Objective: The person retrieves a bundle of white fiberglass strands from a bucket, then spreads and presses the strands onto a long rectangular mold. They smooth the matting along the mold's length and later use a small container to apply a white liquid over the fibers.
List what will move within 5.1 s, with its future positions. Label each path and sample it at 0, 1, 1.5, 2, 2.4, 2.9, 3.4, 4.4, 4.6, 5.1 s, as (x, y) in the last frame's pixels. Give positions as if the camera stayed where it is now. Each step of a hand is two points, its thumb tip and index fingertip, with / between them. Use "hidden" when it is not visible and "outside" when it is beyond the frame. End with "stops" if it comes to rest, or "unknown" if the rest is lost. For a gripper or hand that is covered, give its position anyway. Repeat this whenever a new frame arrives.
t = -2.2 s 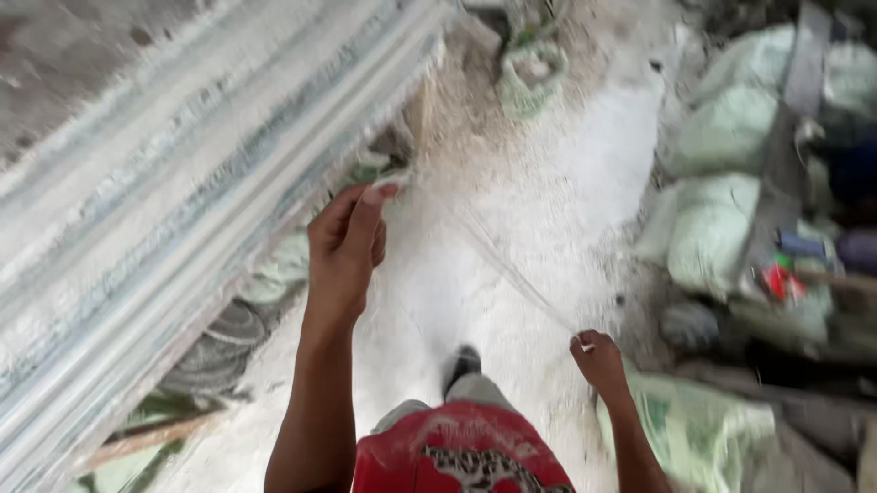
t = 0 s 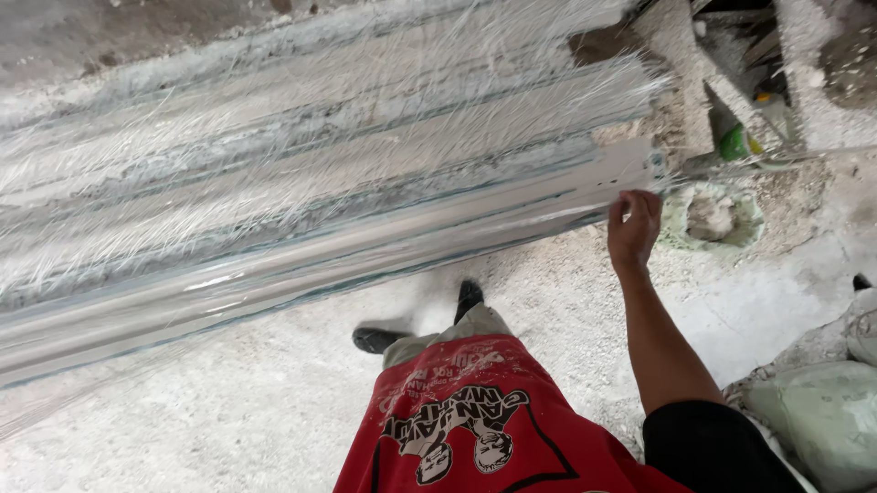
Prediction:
white fiberglass strand bundle: (295, 304) (257, 327) (274, 305) (258, 305) (135, 329) (116, 333) (55, 357) outside outside outside
right hand: (620, 198)/(620, 193) (588, 200)/(593, 200) (577, 195)/(595, 197) (489, 205)/(496, 195) (211, 312)/(203, 301) (219, 306)/(209, 301) (250, 302)/(244, 295) (78, 333)/(99, 326) (84, 333)/(108, 324) outside

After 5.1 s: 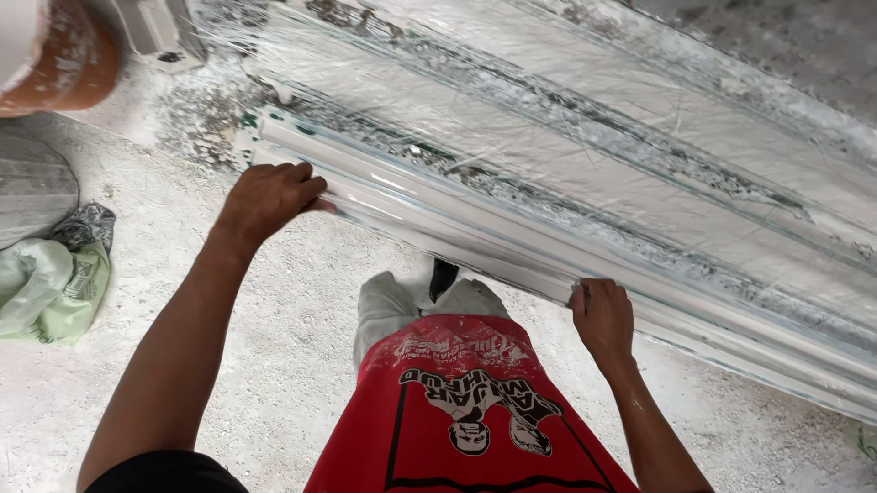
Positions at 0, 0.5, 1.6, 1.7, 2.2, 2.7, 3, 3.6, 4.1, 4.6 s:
white fiberglass strand bundle: (452, 249) (363, 213) (400, 214) (398, 212) hidden hidden hidden hidden hidden hidden
left hand: (329, 205)/(315, 192) (253, 157)/(238, 160) (260, 145)/(248, 141) (256, 142)/(244, 134) (143, 216)/(127, 193) (224, 469)/(224, 462) outside outside outside outside
right hand: (575, 291)/(581, 289) (465, 254)/(471, 249) (316, 186)/(309, 173) (313, 184)/(308, 172) (265, 160)/(265, 140) (217, 358)/(205, 343) (211, 468)/(197, 459) outside outside outside

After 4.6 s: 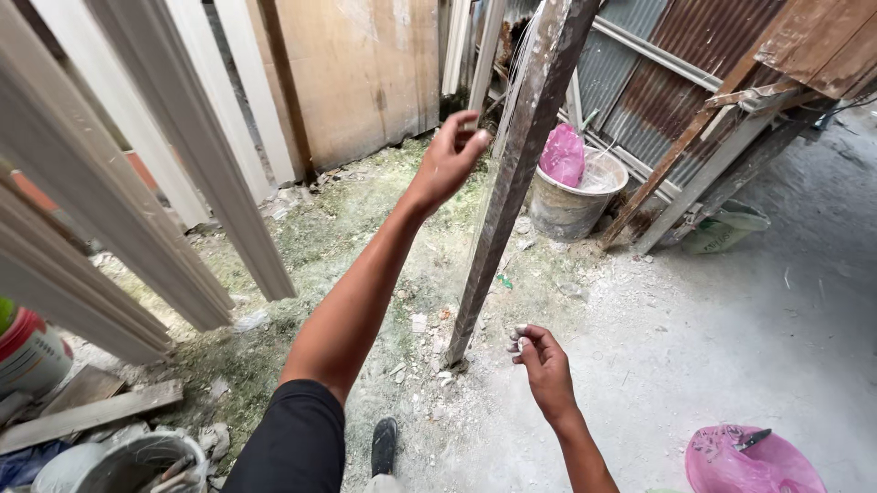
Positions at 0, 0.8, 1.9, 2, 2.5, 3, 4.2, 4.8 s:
white fiberglass strand bundle: hidden (540, 90) (472, 360) (506, 401) outside hidden hidden hidden
left hand: (485, 132)/(476, 112) (541, 80)/(551, 85) (466, 346)/(475, 355) (493, 371)/(496, 383) outside outside unknown
right hand: (523, 340)/(516, 330) (519, 313)/(511, 308) (454, 398)/(480, 374) (485, 441)/(501, 435) outside unknown

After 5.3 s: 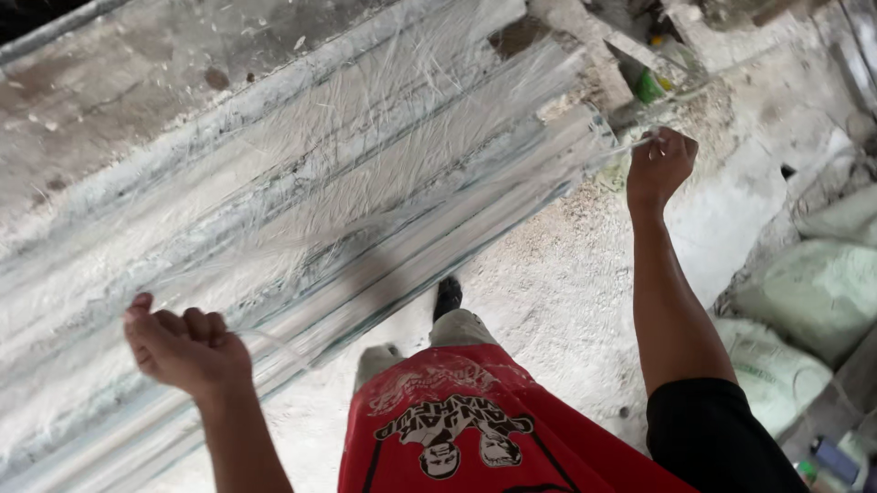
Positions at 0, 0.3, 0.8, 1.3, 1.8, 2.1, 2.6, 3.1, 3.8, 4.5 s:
white fiberglass strand bundle: (397, 219) (335, 268) (340, 284) (375, 281) (387, 276) (344, 300) (250, 354) (217, 379) (172, 407) (109, 451)
left hand: (129, 311)/(148, 303) (34, 425)/(65, 409) (63, 451)/(94, 436) (142, 426)/(156, 414) (184, 399)/(193, 402) (191, 392)/(197, 396) (192, 388)/(194, 393) (139, 450)/(137, 443) outside outside
right hand: (647, 131)/(654, 125) (573, 141)/(577, 135) (563, 149)/(562, 142) (558, 150)/(554, 149) (565, 154)/(561, 145) (460, 198)/(459, 186) (308, 321)/(291, 323) (309, 321)/(294, 323) (318, 308)/(311, 302) (185, 392)/(193, 377)

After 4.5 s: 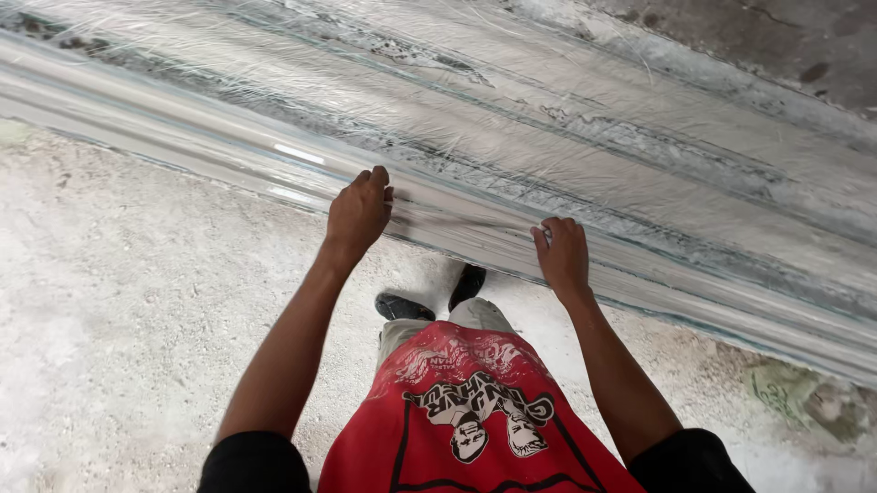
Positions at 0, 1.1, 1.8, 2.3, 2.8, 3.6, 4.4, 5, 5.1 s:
white fiberglass strand bundle: (466, 215) (345, 167) (239, 157) (136, 116) (37, 74) outside (5, 58) hidden hidden
left hand: (390, 188)/(379, 187) (249, 123)/(240, 130) (45, 79)/(36, 87) (4, 64)/outside outside outside outside outside outside
right hand: (533, 231)/(542, 227) (434, 194)/(446, 190) (425, 204)/(439, 204) (257, 155)/(265, 151) (156, 121)/(157, 112) (11, 54)/outside outside outside outside

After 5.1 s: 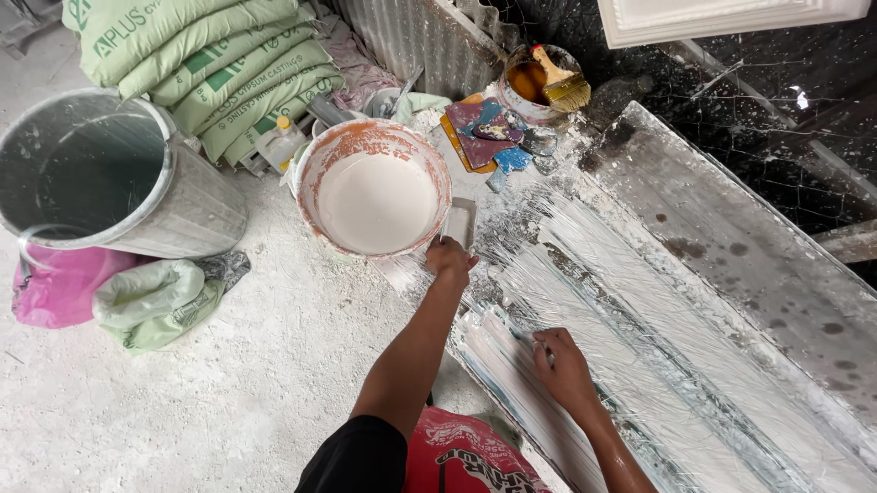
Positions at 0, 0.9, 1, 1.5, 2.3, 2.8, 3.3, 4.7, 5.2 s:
small rectangular plastic scoop container: (459, 223) (407, 144) (377, 155) (374, 177) (388, 182) (395, 199) (395, 187) (524, 272) (606, 336)
left hand: (445, 232)/(447, 231) (380, 157)/(380, 142) (360, 166)/(355, 154) (370, 200)/(381, 169) (383, 187)/(374, 175) (387, 206)/(390, 194) (366, 186)/(375, 175) (508, 264)/(510, 249) (593, 327)/(597, 307)
right hand: (537, 347)/(534, 337) (526, 312)/(524, 302) (519, 312)/(517, 302) (504, 312)/(503, 302) (513, 315)/(513, 306) (516, 320)/(516, 311) (536, 331)/(537, 321) outside outside

